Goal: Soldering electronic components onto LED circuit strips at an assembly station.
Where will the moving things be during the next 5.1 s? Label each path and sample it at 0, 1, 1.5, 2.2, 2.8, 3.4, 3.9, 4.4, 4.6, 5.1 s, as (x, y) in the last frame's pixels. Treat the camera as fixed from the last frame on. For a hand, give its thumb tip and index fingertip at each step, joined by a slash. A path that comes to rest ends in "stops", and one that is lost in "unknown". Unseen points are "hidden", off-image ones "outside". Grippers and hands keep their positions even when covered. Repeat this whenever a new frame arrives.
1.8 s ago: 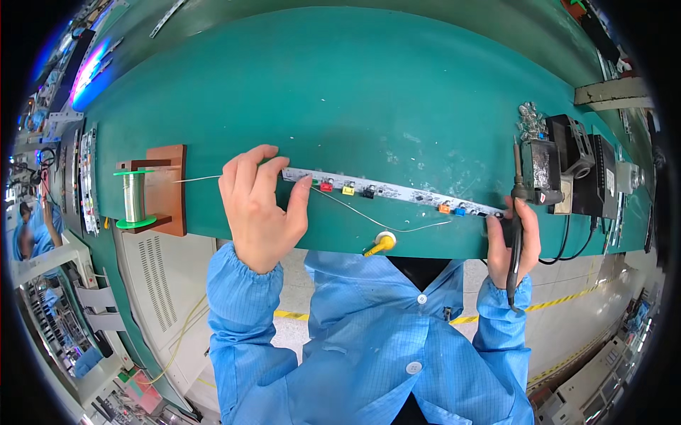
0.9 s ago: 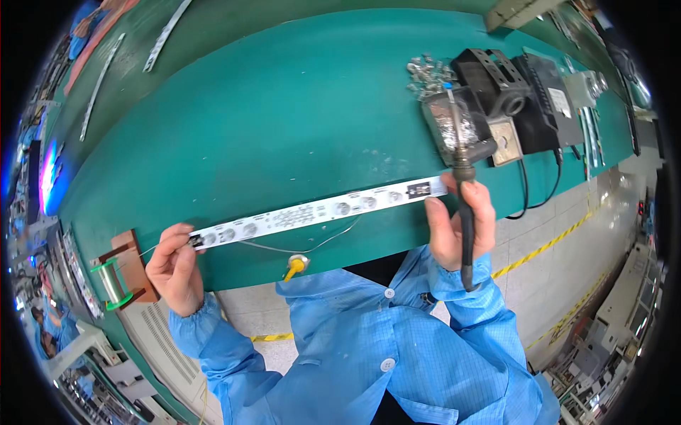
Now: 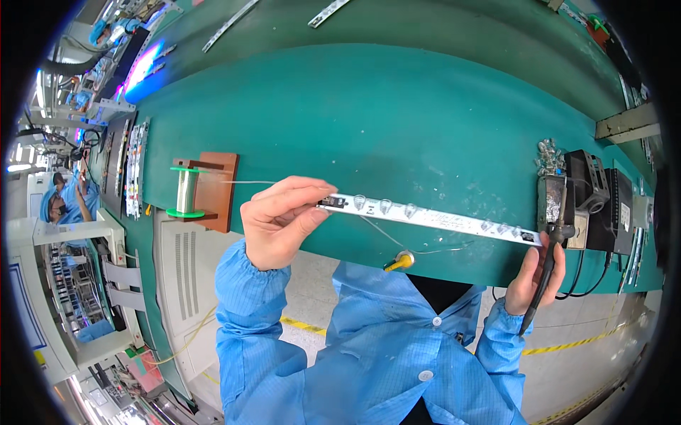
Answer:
soldering iron with black handle: (552, 253) (538, 256) (546, 258) (551, 248) (556, 251) (542, 257) (532, 249) (524, 242) (528, 244) (524, 213)
white LED circuit strip: (436, 219) outside stops
white LED circuit strip: hidden hidden hidden (146, 150) (152, 151) (159, 102) (442, 202) (430, 212) (430, 214) (419, 204)
white LED circuit strip: hidden hidden hidden (145, 148) (150, 149) (160, 98) (438, 185) (430, 184) (430, 184) (435, 181)
white LED circuit strip: hidden hidden hidden (147, 144) (151, 146) (163, 93) (432, 172) (427, 150) stops
left hand: (319, 211)/(327, 191) (377, 60)/(370, 49) (157, 170)/(143, 167) (152, 168)/(145, 174) (155, 175)/(150, 178) (143, 154)/(146, 130) (391, 205)/(424, 167) (316, 192)/(306, 173) (320, 193)/(308, 173) (324, 165)/(316, 170)
right hand: (533, 255)/(556, 242) (527, 254)/(549, 241) (540, 242)/(556, 227) (543, 240)/(560, 232) (551, 241)/(568, 228) (529, 248)/(550, 236) (510, 247)/(540, 232) (499, 251)/(524, 224) (503, 250)/(532, 226) (505, 219)/(529, 190)

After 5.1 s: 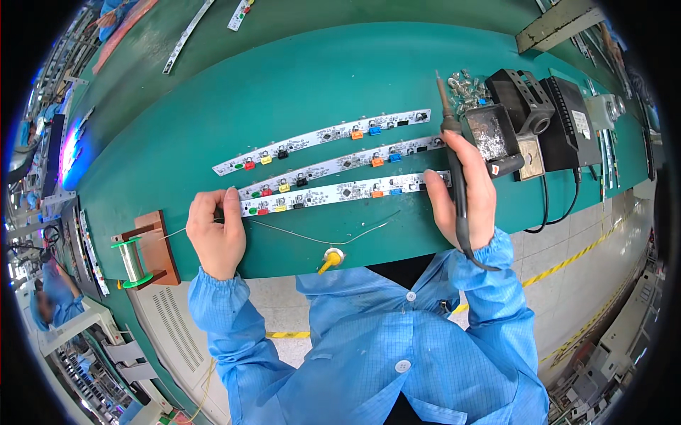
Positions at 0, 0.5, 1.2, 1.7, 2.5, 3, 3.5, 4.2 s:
soldering iron with black handle: (454, 161) (449, 150) (449, 146) (447, 142) (445, 150) (445, 149) (451, 140) (453, 131)
white LED circuit strip: (340, 164) (326, 171) stops
white LED circuit strip: (321, 135) (324, 135) (323, 147) stops
left hand: (231, 190)/(227, 196) (215, 163)/(210, 173) (216, 161)/(210, 178) (219, 163)/(217, 180) (341, 232)/(344, 225) (342, 287)/(340, 288) (341, 264)/(337, 264) (399, 266)/(396, 261)
right hand: (436, 175)/(451, 134) (430, 161)/(445, 118) (431, 147)/(445, 112) (433, 149)/(442, 117) (430, 162)/(447, 126) (428, 156)/(441, 125) (434, 146)/(445, 118) (436, 133)/(445, 105)

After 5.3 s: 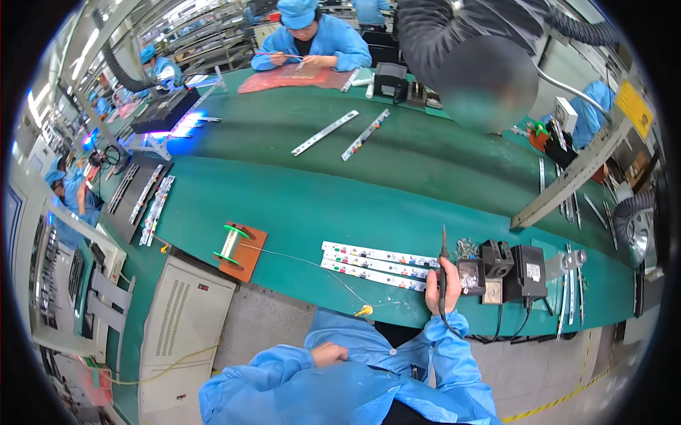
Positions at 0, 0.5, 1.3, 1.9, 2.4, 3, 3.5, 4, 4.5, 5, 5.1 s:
soldering iron with black handle: (443, 274) (439, 275) (452, 281) (433, 305) (467, 300) (470, 304) (463, 297) (443, 294) (447, 303) stops
white LED circuit strip: (375, 276) (375, 276) (375, 276) (375, 276) (375, 276) (375, 276) (375, 276) (382, 282) (383, 293) (389, 295) (389, 295)
thin silver solder wire: (335, 276) (335, 276) (344, 298) (339, 296) (340, 288) (364, 299) stops
small clear LED component: hidden hidden hidden hidden hidden hidden (448, 245) (419, 264) (386, 283) (394, 292) (394, 293)
left hand: (343, 365)/(342, 361) (343, 363)/(345, 358) (388, 326)/(391, 326) (402, 331)/(406, 325) (393, 320)/(401, 309) (448, 247)/(451, 246) (444, 245)/(448, 241) (367, 279)/(375, 276) (376, 283)/(385, 282) (383, 290)/(394, 290) (383, 291)/(394, 290)
right hand: (433, 273)/(442, 258) (430, 276)/(439, 262) (436, 289)/(451, 271) (416, 326)/(438, 305) (447, 312)/(470, 298) (448, 320)/(475, 306) (441, 313)/(465, 298) (435, 299)/(444, 283) (438, 309)/(441, 298) stops

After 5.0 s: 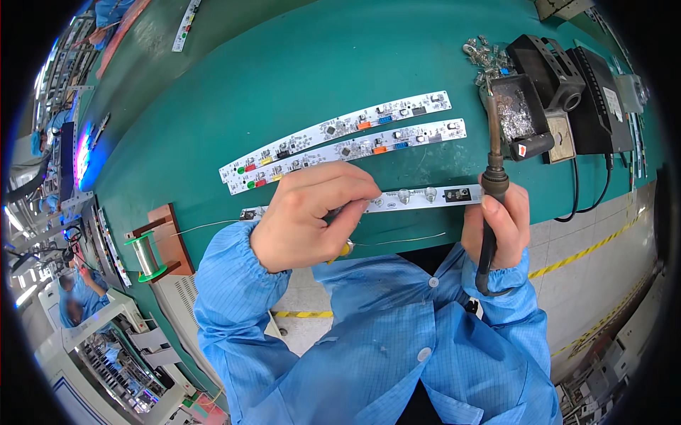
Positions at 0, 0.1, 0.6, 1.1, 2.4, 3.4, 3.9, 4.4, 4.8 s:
soldering iron with black handle: (494, 183) (494, 183) (494, 182) (495, 185) (483, 169) (469, 223) (429, 276) (423, 271) (422, 270)
white LED circuit strip: (370, 202) (371, 203) (376, 204) (380, 201) (347, 196) stops
thin silver solder wire: (367, 244) (367, 244) (367, 244) (367, 244) (275, 233) (248, 282) stops
left hand: (354, 201)/(373, 195) (354, 202)/(374, 196) (359, 202)/(376, 196) (366, 215)/(377, 203) (418, 263)/(420, 261) (355, 233)/(350, 235) (364, 218)/(354, 225) (364, 215)/(358, 221) (364, 214)/(358, 221)
right hand: (481, 197)/(486, 197) (480, 198)/(485, 196) (480, 195)/(487, 195) (480, 193)/(489, 191) (475, 177)/(475, 151) (453, 275)/(470, 229) (422, 270)/(416, 269) (413, 272)/(422, 258) (413, 272)/(422, 256)

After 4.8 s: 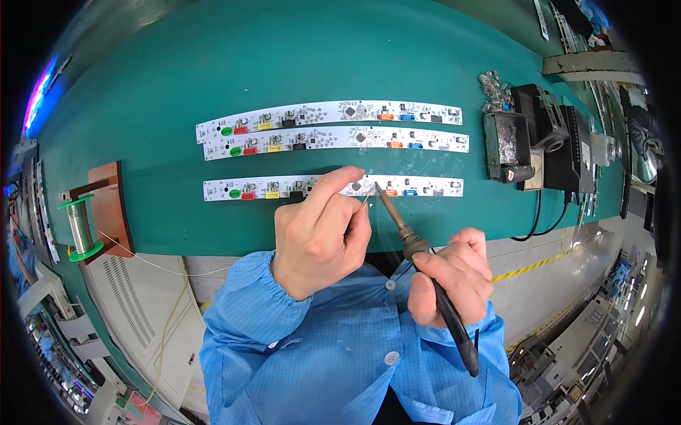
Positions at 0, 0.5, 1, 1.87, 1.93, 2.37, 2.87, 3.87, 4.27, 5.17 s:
soldering iron with black handle: (425, 270) (484, 257) (513, 222) (496, 199) (496, 198) (496, 196) (497, 195) (516, 221) (490, 200) (498, 203)
thin silver solder wire: (213, 271) (215, 273) (233, 258) (249, 247) (248, 247) (246, 248) (246, 247) (279, 229) stops
left hand: (355, 208)/(351, 213) (352, 209)/(348, 215) (386, 228)/(398, 221) (397, 208)/(398, 207) (396, 208)/(399, 207) (397, 207)/(402, 207) (400, 207)/(405, 206) (309, 243)/(299, 257) (205, 200)/(200, 181) (210, 203)/(206, 182)
right hand: (417, 271)/(423, 256) (480, 282)/(487, 253) (503, 235)/(514, 206) (504, 202)/(489, 187) (504, 201)/(489, 186) (505, 196)/(488, 186) (505, 195)/(491, 181) (511, 232)/(522, 200) (469, 194)/(491, 168) (467, 206)/(500, 193)

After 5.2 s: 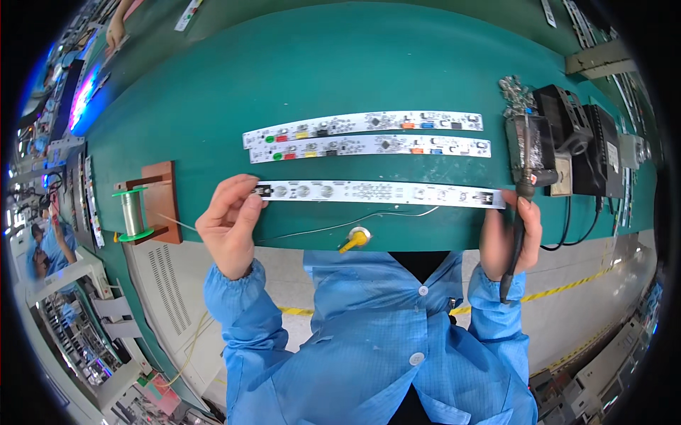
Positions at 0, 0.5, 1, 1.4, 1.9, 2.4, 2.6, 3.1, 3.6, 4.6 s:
soldering iron with black handle: (522, 207) (528, 205) (523, 205) (519, 204) (513, 205) (504, 212) (504, 211) (514, 206) (522, 208) (499, 199)
white LED circuit strip: (380, 192) (379, 191) (380, 191) (376, 193) (385, 196) (384, 198) (383, 199) (383, 202) (293, 21) hidden
white LED circuit strip: (371, 145) (371, 145) (371, 145) (371, 145) (371, 145) (371, 145) (371, 145) (371, 145) (371, 145) (378, 175)
left hand: (256, 198)/(253, 180) (256, 202)/(254, 187) (251, 201)/(252, 187) (245, 205)/(250, 190) (235, 200)/(237, 184) (237, 200)/(238, 184) (236, 200)/(237, 184) (238, 213)/(238, 194) (166, 64)/(179, 62) (255, 168)/(246, 181)

